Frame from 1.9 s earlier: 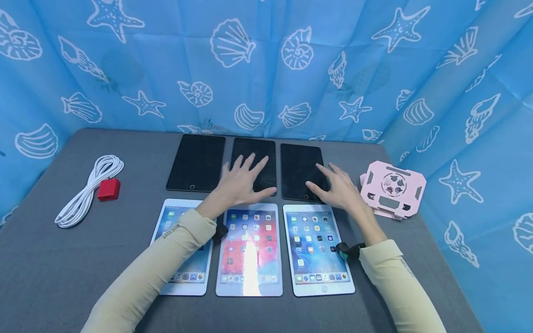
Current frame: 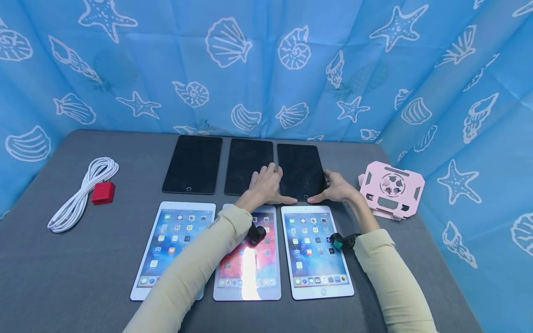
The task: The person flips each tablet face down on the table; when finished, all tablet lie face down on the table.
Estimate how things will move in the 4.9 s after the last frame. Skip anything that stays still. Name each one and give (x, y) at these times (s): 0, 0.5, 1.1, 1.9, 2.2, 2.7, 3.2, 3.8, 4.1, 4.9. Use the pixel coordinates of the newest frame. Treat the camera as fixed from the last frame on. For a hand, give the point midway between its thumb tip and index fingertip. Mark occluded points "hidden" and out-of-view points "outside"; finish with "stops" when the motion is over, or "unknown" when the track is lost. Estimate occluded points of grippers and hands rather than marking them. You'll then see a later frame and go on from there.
black tablet with gray back: (301, 171) (305, 165) (305, 161) (304, 157) (299, 155) (291, 154) (285, 158) (284, 161) (289, 163) (299, 169)
left hand: (294, 185) (296, 183) (299, 182) (308, 176) (309, 157) (296, 156) (285, 159) (278, 165) (282, 168) (292, 180)
right hand: (322, 184) (320, 175) (318, 166) (316, 162) (309, 166) (300, 178) (298, 182) (300, 184) (306, 185) (320, 186)

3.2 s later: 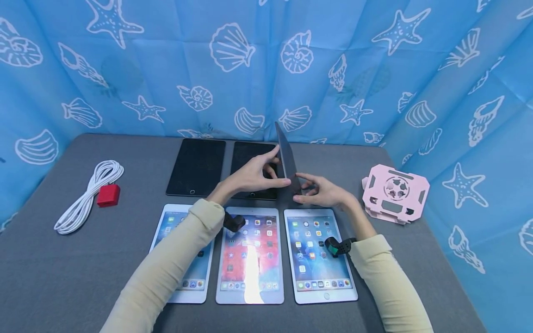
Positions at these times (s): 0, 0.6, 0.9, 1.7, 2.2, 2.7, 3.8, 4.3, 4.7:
black tablet with gray back: (288, 161) (287, 164) (292, 166) (302, 172) stops
left hand: (288, 162) (281, 168) (285, 171) (294, 183) (294, 183) (296, 186) (297, 185) (284, 177) (264, 174)
right hand: (300, 185) (303, 187) (309, 188) (323, 189) (324, 188) (324, 188) (324, 187) (301, 177) (286, 173)

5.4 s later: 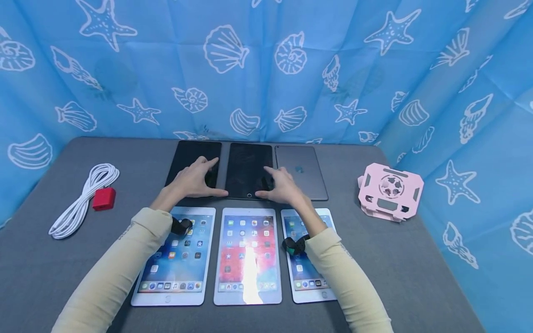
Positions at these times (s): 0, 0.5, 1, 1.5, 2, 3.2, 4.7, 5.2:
black tablet with gray back: (249, 170) (249, 170) (249, 170) (249, 169) (250, 165) (257, 157) (244, 156) (241, 159)
left hand: (226, 175) (234, 181) (238, 182) (239, 181) (239, 180) (256, 180) (247, 156) (238, 164)
right hand: (265, 179) (271, 187) (270, 186) (271, 182) (266, 176) (270, 164) (250, 177) (252, 185)

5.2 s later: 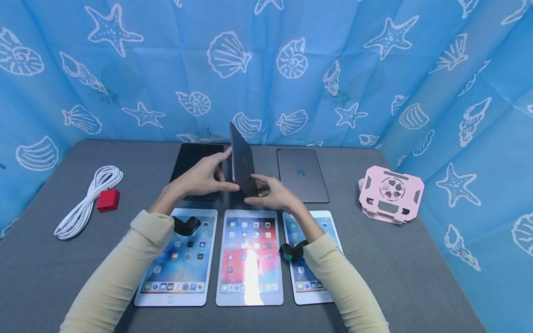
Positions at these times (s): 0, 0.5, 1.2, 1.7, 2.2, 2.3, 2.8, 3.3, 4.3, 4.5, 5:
black tablet with gray back: (243, 161) (242, 165) (248, 172) stops
left hand: (240, 166) (236, 170) (235, 183) (237, 186) (239, 185) (239, 185) (239, 187) (238, 189) (198, 181) (187, 182) (182, 185)
right hand: (253, 187) (258, 189) (268, 190) (271, 189) (272, 190) (273, 190) (272, 189) (266, 187) (232, 181) (226, 185) (218, 192)

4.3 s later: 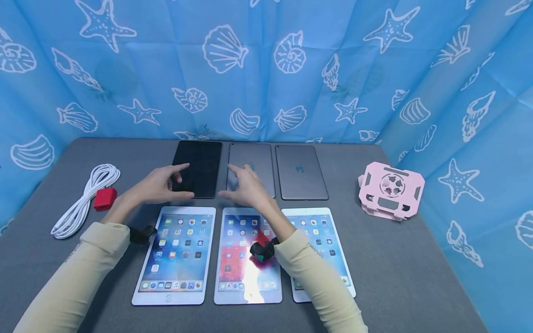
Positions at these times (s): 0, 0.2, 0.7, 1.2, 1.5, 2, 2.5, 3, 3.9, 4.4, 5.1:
black tablet with gray back: (194, 168) (194, 168) (194, 169) (194, 168) (194, 167) (193, 162) (196, 157) (196, 156) (191, 155) (184, 157) (176, 160)
left hand: (195, 180) (185, 180) (179, 183) (181, 181) (180, 181) (183, 180) (189, 180) (194, 184) (187, 161) (179, 164) (165, 166)
right hand: (229, 179) (223, 182) (216, 190) (214, 187) (215, 183) (211, 174) (206, 168) (196, 169) (188, 172) (186, 183) (188, 190)

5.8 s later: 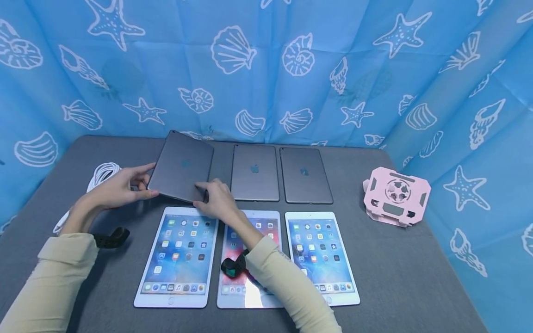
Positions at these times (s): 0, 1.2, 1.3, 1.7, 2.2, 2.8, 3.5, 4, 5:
black tablet with gray back: (182, 166) (200, 170) stops
left hand: (162, 177) (189, 183) (186, 183) (186, 183) (194, 177) (240, 196) (289, 214) (300, 225) (301, 227)
right hand: (199, 193) (218, 190) (218, 190) (218, 190) (228, 197) (279, 211) (335, 238) (340, 241) (343, 218)

